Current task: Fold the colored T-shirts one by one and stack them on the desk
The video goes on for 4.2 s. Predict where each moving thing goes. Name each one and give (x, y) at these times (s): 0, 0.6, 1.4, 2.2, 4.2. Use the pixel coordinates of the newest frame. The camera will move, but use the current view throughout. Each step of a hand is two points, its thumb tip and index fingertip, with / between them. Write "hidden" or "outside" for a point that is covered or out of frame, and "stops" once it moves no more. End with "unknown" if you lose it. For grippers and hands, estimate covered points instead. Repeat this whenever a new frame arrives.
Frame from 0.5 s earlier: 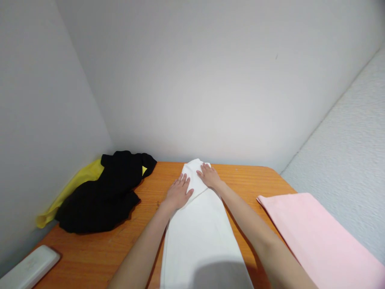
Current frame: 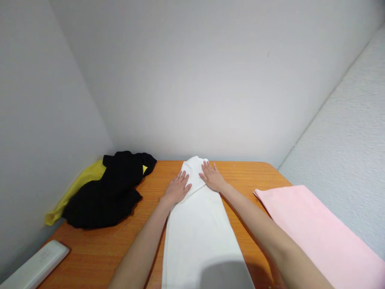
white T-shirt: (197, 214) (200, 224) (202, 230) (201, 238) outside
left hand: (191, 185)/(189, 175) (187, 181)/(188, 177) (196, 226)/(198, 208) (195, 261)/(201, 234) unknown
right hand: (199, 175)/(202, 166) (203, 222)/(203, 199) (206, 215)/(206, 197) (211, 259)/(205, 226) outside

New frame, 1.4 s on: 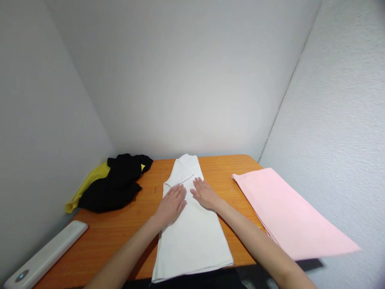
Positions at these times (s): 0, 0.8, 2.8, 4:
white T-shirt: (189, 205) (187, 207) (191, 234) (188, 204)
left hand: (184, 201)/(186, 190) (182, 221)/(187, 205) unknown
right hand: (191, 193)/(193, 183) (194, 219)/(190, 200) (241, 257)/(234, 261) (205, 176)/(208, 180)

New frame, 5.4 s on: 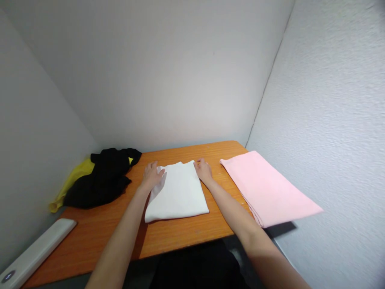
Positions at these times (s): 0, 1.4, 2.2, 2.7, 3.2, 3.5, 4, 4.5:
white T-shirt: (178, 190) (173, 194) (179, 201) (180, 205) (182, 205) (181, 207) (221, 186) (267, 183)
left hand: (163, 171)/(159, 165) (176, 212)/(173, 196) (179, 211)/(178, 197) (187, 178)/(182, 169) (186, 176)/(171, 176) (185, 175)/(175, 179) (210, 145)/(195, 147) (263, 148)/(248, 143)
right hand: (196, 163)/(198, 162) (177, 216)/(181, 192) (184, 238)/(186, 203) (185, 237)/(188, 202) (199, 223)/(217, 210) (202, 224)/(208, 213) (250, 194)/(257, 191) (302, 189)/(307, 191)

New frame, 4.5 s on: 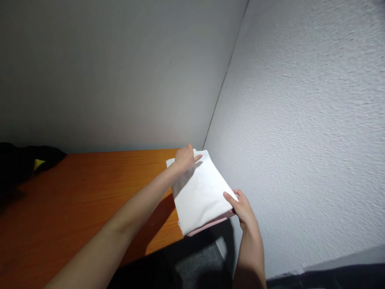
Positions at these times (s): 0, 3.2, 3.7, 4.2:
black T-shirt with heart print: (12, 173) (33, 231) (46, 227) (48, 242)
left hand: (201, 157)/(191, 152) (90, 232)/(104, 216) (65, 264)/(80, 234) (58, 273)/(80, 241)

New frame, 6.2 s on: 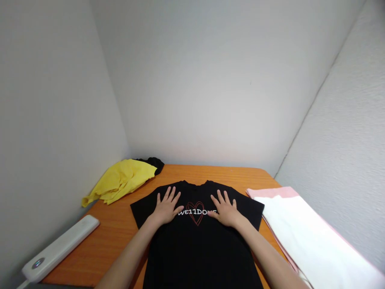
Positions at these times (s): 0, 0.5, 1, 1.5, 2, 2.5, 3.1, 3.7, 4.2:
black T-shirt with heart print: (199, 237) (197, 230) (195, 225) (195, 226) (195, 224) (190, 225) (194, 228) (198, 230) (206, 236)
left hand: (183, 206)/(180, 193) (190, 184)/(191, 185) (191, 183)/(192, 179) (191, 184)/(191, 177) (190, 181)/(191, 175) (179, 189)/(176, 180) (179, 188)/(177, 180) outside/(260, 266) (261, 272)/(263, 258)
right hand: (208, 211)/(211, 196) (199, 184)/(197, 183) (198, 183)/(197, 178) (196, 184)/(195, 177) (190, 188)/(194, 179) (190, 187)/(194, 178) (220, 182)/(223, 179) (225, 187)/(226, 183) (235, 183)/(237, 183)

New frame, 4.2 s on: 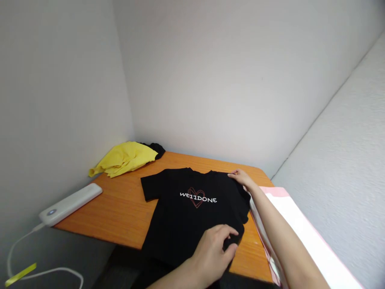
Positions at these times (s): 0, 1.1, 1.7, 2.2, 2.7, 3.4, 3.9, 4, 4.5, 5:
black T-shirt with heart print: (194, 217) (176, 216) (175, 215) (174, 209) (179, 209) (186, 200) (185, 201) (184, 201) (187, 203) (189, 204)
left hand: (235, 248)/(239, 239) (149, 237)/(149, 235) (149, 239)/(152, 236) (147, 200)/(150, 197) (176, 182)/(178, 170) (181, 176)/(180, 165) (195, 171)/(194, 164) (200, 173)/(200, 167) (202, 178)/(202, 170) (193, 172)/(193, 164)
right hand: (229, 176)/(231, 176) (172, 166)/(178, 167) (154, 169)/(159, 173) (182, 161)/(181, 162) (185, 180)/(189, 172) (193, 177)/(194, 170) (208, 237)/(207, 233) (208, 235)/(206, 232) (214, 255)/(211, 256) (213, 242)/(214, 241)

